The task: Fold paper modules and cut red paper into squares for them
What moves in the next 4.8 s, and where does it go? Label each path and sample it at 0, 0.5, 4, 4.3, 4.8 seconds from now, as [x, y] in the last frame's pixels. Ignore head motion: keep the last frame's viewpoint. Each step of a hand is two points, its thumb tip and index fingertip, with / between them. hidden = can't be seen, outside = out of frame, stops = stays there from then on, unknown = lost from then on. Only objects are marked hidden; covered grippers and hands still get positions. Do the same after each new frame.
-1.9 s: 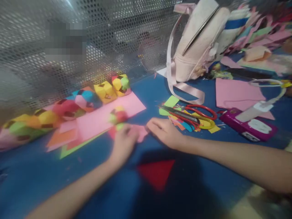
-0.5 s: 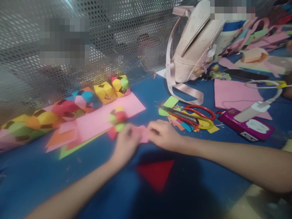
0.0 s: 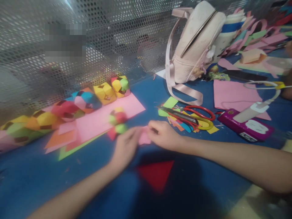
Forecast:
pink folded paper module: [144, 136] [145, 137] hidden hidden [106, 189]
blue hot glue gun: hidden hidden outside outside [129, 152]
right hand: [149, 130]/[155, 134] [148, 132]/[156, 135] outside outside [128, 166]/[138, 174]

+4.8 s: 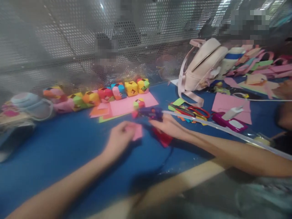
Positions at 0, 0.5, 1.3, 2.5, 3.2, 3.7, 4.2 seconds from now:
pink folded paper module: [136, 131] [151, 116] [161, 116] hidden [161, 121] [163, 122] [156, 116]
blue hot glue gun: [151, 114] [179, 106] [169, 119] [173, 110] [170, 110] [168, 111] [176, 109]
red folded paper triangle: [164, 138] [164, 138] [176, 122] [160, 99] stops
left hand: [134, 131]/[137, 129] [151, 115]/[151, 115] [167, 115]/[165, 117] unknown
right hand: [150, 122]/[154, 127] [170, 113]/[168, 113] [171, 125]/[173, 121] [174, 115]/[173, 117] [166, 114]/[166, 115] [168, 117]/[167, 116] [172, 113]/[172, 115]

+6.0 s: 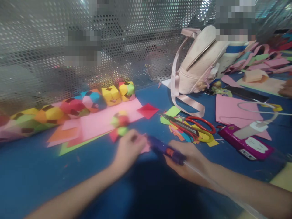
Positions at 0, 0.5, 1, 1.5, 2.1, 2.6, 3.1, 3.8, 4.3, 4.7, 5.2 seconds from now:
pink folded paper module: [144, 144] [145, 144] [145, 144] [145, 144] [144, 142] [147, 146] [153, 155] [160, 168] [162, 169] stops
blue hot glue gun: [166, 150] [168, 150] [167, 149] [167, 149] [171, 147] [167, 132] stops
left hand: [143, 140]/[139, 143] [144, 140]/[140, 144] [144, 140]/[140, 144] [144, 140]/[140, 144] [142, 139]/[138, 142] [145, 143]/[140, 146] [152, 151]/[146, 154] [160, 157]/[157, 163] [161, 156]/[158, 162] [160, 156]/[157, 161] [163, 159]/[156, 162]
right hand: [169, 151]/[173, 158] [170, 152]/[174, 159] [170, 152]/[174, 159] [170, 152]/[175, 159] [169, 149]/[173, 155] [163, 139]/[166, 138] [173, 166]/[174, 167] [164, 161]/[167, 165] [168, 160]/[167, 167] [169, 159]/[168, 167] [165, 159]/[168, 167]

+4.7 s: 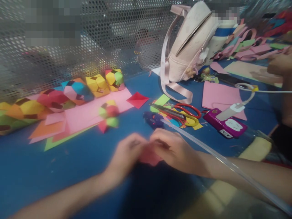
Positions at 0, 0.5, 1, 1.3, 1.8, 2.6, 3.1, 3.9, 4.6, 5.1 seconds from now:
pink folded paper module: [150, 153] [149, 154] [151, 151] [149, 144] [150, 150] [137, 132] [136, 131] [137, 134] stops
blue hot glue gun: [154, 120] [154, 120] [154, 120] [154, 120] [154, 120] [155, 122] [156, 126] [158, 135] stops
left hand: [148, 142]/[145, 147] [150, 145]/[144, 148] [149, 146]/[146, 149] [146, 141]/[139, 146] [149, 141]/[148, 146] [134, 124]/[134, 127] [134, 125]/[134, 128] [134, 128]/[135, 131] stops
right hand: [156, 144]/[154, 151] [151, 144]/[154, 151] [153, 143]/[153, 152] [151, 144]/[151, 138] [154, 142]/[155, 148] [161, 133]/[166, 129] unknown

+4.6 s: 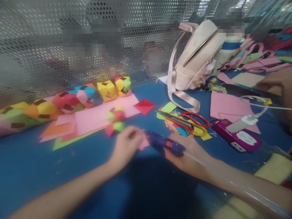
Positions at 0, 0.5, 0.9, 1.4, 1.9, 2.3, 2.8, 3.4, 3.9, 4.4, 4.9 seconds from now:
pink folded paper module: [144, 141] [144, 140] [144, 140] [144, 141] [140, 136] [147, 144] [150, 162] [138, 162] [141, 161] [142, 165] [141, 165]
blue hot glue gun: [165, 143] [165, 143] [166, 142] [165, 142] [167, 134] [166, 132] stops
left hand: [141, 135]/[142, 137] [142, 134]/[142, 137] [141, 135]/[142, 138] [141, 135]/[141, 138] [138, 130]/[137, 134] [145, 137]/[142, 141] [145, 152]/[143, 153] [135, 153]/[135, 153] [135, 153]/[135, 156] [138, 154]/[138, 157] [138, 158]/[137, 158]
right hand: [168, 147]/[170, 151] [168, 146]/[171, 151] [168, 146]/[170, 151] [168, 146]/[170, 152] [165, 138]/[164, 138] [163, 140]/[166, 131] [158, 161]/[157, 154] [137, 155]/[141, 157] [141, 154]/[142, 157] [144, 156]/[143, 161] [140, 158]/[141, 155]

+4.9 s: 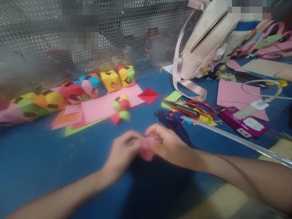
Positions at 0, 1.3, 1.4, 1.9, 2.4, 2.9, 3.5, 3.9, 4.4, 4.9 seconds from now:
pink folded paper module: [147, 148] [147, 142] [146, 141] [147, 144] [141, 139] stops
blue hot glue gun: [170, 118] [170, 118] [170, 118] [170, 118] [170, 118] [170, 119] [170, 144] [168, 145] stops
left hand: [144, 142]/[143, 143] [143, 143]/[139, 143] [141, 141]/[138, 144] [144, 137]/[144, 141] [140, 132]/[139, 135] [139, 129]/[138, 134] [139, 132]/[138, 134] stops
right hand: [146, 142]/[147, 139] [148, 141]/[146, 135] [148, 138]/[147, 133] [147, 138]/[147, 141] [154, 149]/[147, 141] [171, 128]/[174, 121] [168, 147]/[170, 151] [170, 147]/[171, 151] [170, 147]/[173, 152] [171, 146]/[175, 151]

